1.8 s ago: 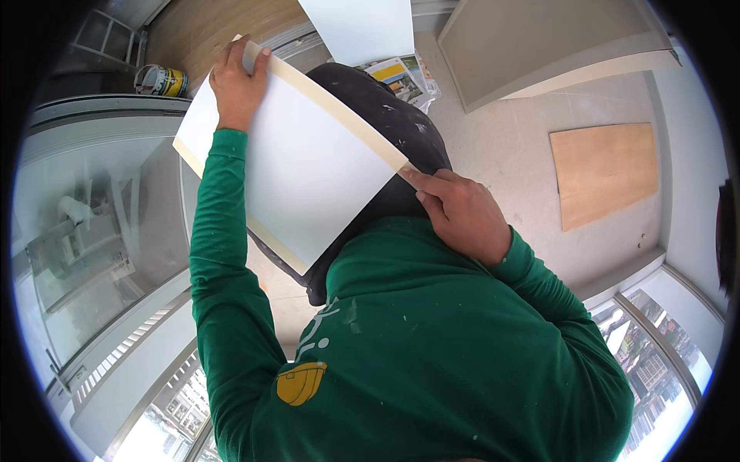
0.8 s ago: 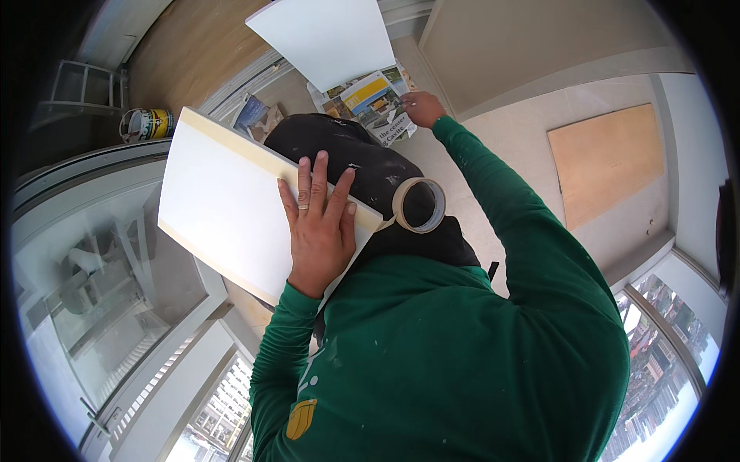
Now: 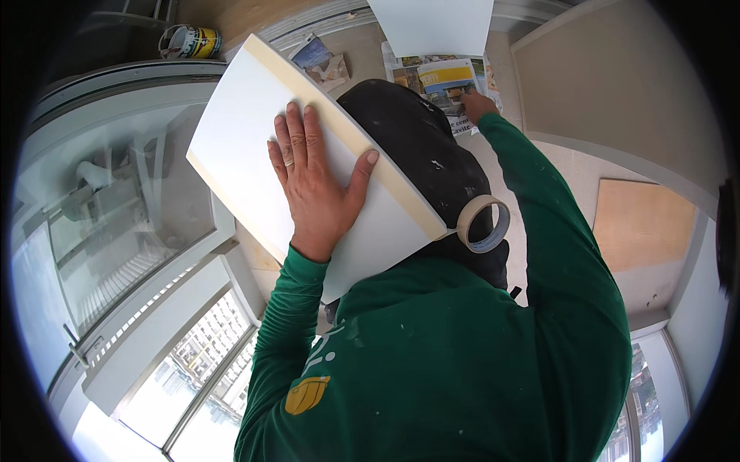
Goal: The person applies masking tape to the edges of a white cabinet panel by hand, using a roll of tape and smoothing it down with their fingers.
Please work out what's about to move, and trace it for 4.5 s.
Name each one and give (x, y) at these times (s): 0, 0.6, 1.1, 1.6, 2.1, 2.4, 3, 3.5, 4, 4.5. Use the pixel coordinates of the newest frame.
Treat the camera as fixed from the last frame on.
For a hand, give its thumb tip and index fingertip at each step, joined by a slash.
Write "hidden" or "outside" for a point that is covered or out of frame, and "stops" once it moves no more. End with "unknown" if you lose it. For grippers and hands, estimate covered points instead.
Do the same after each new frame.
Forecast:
white cabinet panel with taped edges: (306, 171) (306, 175) (311, 201) (313, 202) (316, 204) (315, 203) (316, 196) (318, 191) stops
roll of beige masking tape: (483, 223) (483, 223) (483, 223) (484, 228) (487, 233) (489, 243) (491, 272) (483, 291) (478, 301) (474, 302)
small metal cutter blade: hidden (468, 98) (433, 169) (439, 223) (442, 224) (441, 221) (444, 213) (447, 208) stops
left hand: (374, 154)/(311, 107) (322, 146)/(324, 117) (432, 168)/(431, 148) (428, 228)/(427, 216) (435, 226)/(429, 216) (436, 223)/(429, 210) (437, 213)/(431, 201) (439, 208)/(435, 195) stops
right hand: (467, 104)/(466, 103) (475, 105)/(476, 101) (451, 161)/(441, 140) (495, 188)/(489, 165) (496, 221)/(488, 189) (499, 233)/(489, 208) (492, 267)/(488, 246) (478, 290)/(475, 261) (473, 297)/(466, 271) (466, 296)/(461, 272)

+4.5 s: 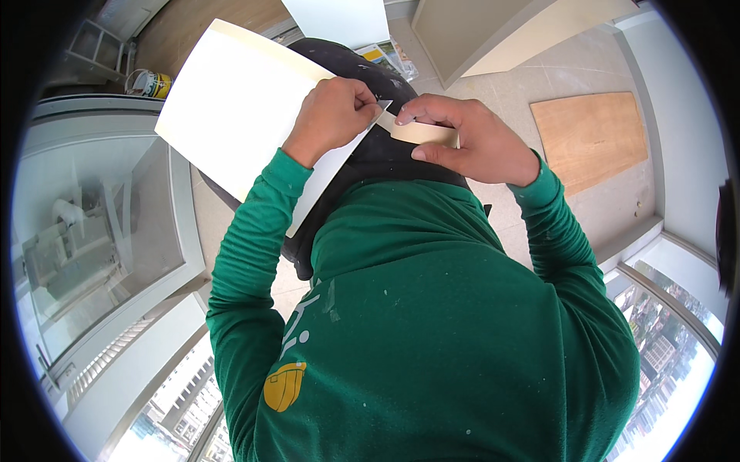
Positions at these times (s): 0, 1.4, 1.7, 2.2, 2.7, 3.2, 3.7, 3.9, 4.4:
white cabinet panel with taped edges: (266, 125) (271, 123) (255, 118) (255, 118) (262, 116) (262, 111) (281, 108) (280, 103) (245, 99)
roll of beige masking tape: (424, 134) hidden (409, 99) (333, 29) (295, 32) (297, 29) (330, 33) (337, 33) (334, 92)
small metal cutter blade: (380, 110) (359, 83) (352, 85) (322, 88) (209, 211) hidden hidden hidden hidden
left hand: (374, 109)/(367, 105) (352, 83)/(355, 81) (345, 86)/(350, 84) (314, 90)/(319, 90) (204, 209)/(198, 200) (192, 167)/(213, 169) (192, 114)/(205, 130) (190, 103)/(200, 122) (200, 33)/(211, 49)
right hand: (421, 152)/(401, 121) (396, 90)/(397, 87) (395, 113)/(393, 103) (313, 16)/(320, 21) (264, 46)/(288, 46) (266, 38)/(288, 39) (288, 32)/(310, 40) (294, 26)/(313, 36) (311, 76)/(305, 90)

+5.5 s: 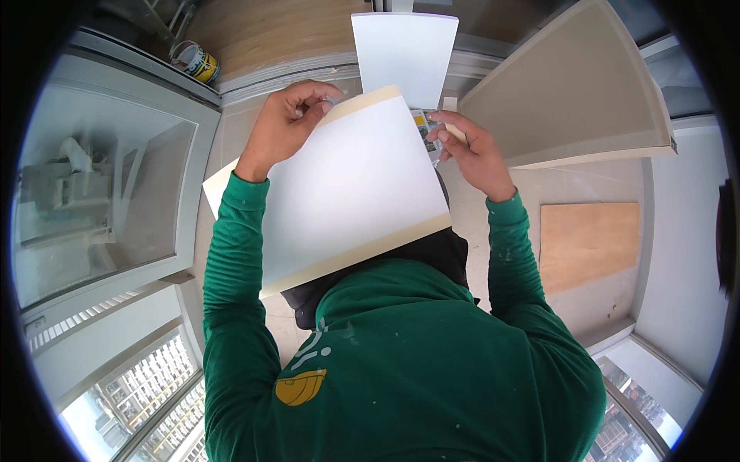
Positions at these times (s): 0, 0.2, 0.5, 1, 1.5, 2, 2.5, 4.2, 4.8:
roll of beige masking tape: (453, 135) (456, 134) (449, 134) (408, 154) (415, 167) (431, 181) (440, 174) (438, 156) (439, 156)
small metal cutter blade: (328, 104) (332, 165) (330, 185) stops
left hand: (327, 109)/(335, 99) (322, 167)/(327, 146) (323, 172)/(321, 154) (371, 111)/(376, 111) (378, 119)/(379, 119) (381, 107)/(377, 109) (383, 102)/(376, 102) stops
right hand: (442, 132)/(429, 114) (444, 131)/(432, 113) (437, 138)/(422, 119) (417, 199)/(395, 203) (416, 198)/(398, 184) (422, 187)/(410, 163) (430, 187)/(427, 158) (428, 153)/(419, 143) (427, 153)/(418, 143)

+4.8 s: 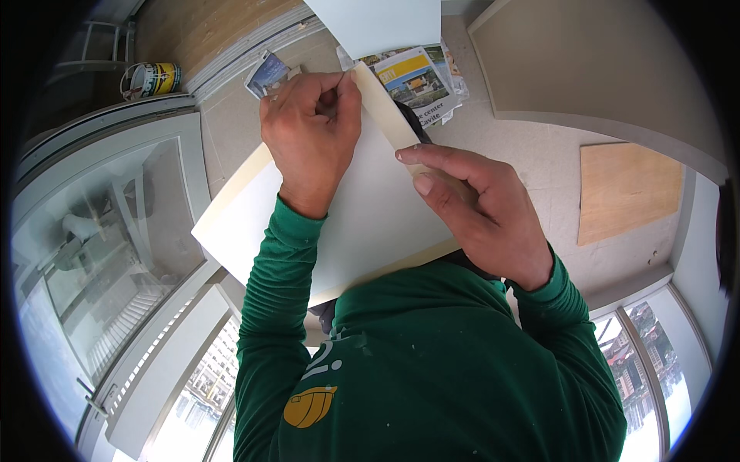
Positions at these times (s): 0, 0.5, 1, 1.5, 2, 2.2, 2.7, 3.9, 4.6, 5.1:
roll of beige masking tape: (439, 180) (441, 180) (442, 178) (443, 178) (441, 181) (435, 185) (435, 188) (438, 199) (470, 294) (471, 280)
left hand: (349, 82)/(339, 91) (350, 83)/(341, 90) (353, 80)/(341, 90) (346, 78)/(332, 84) (328, 114)/(363, 78) (325, 113)/(356, 77) (341, 122)/(348, 75) (348, 104)/(356, 67) (346, 100)/(352, 62) (337, 105)/(343, 66)
right hand: (420, 183)/(407, 161) (420, 182)/(406, 158) (421, 178)/(408, 156) (423, 180)/(408, 157) (418, 183)/(406, 157) (415, 189)/(401, 163) (410, 191)/(402, 159) (449, 213)/(417, 187) (473, 295)/(457, 270) (468, 279)/(456, 254)

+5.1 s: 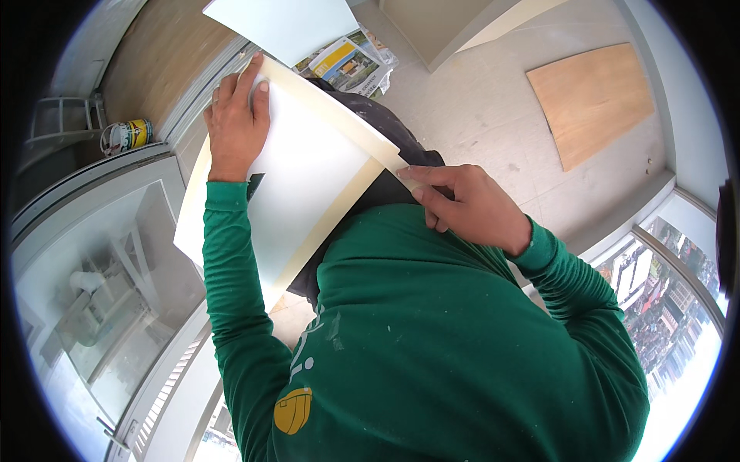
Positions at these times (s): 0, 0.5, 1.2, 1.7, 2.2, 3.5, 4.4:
left hand: (262, 87)/(258, 56) (266, 87)/(260, 57) (265, 88)/(260, 56) (264, 88)/(260, 55) (265, 91)/(270, 61) (261, 102)/(287, 73) (293, 109)/(291, 75)

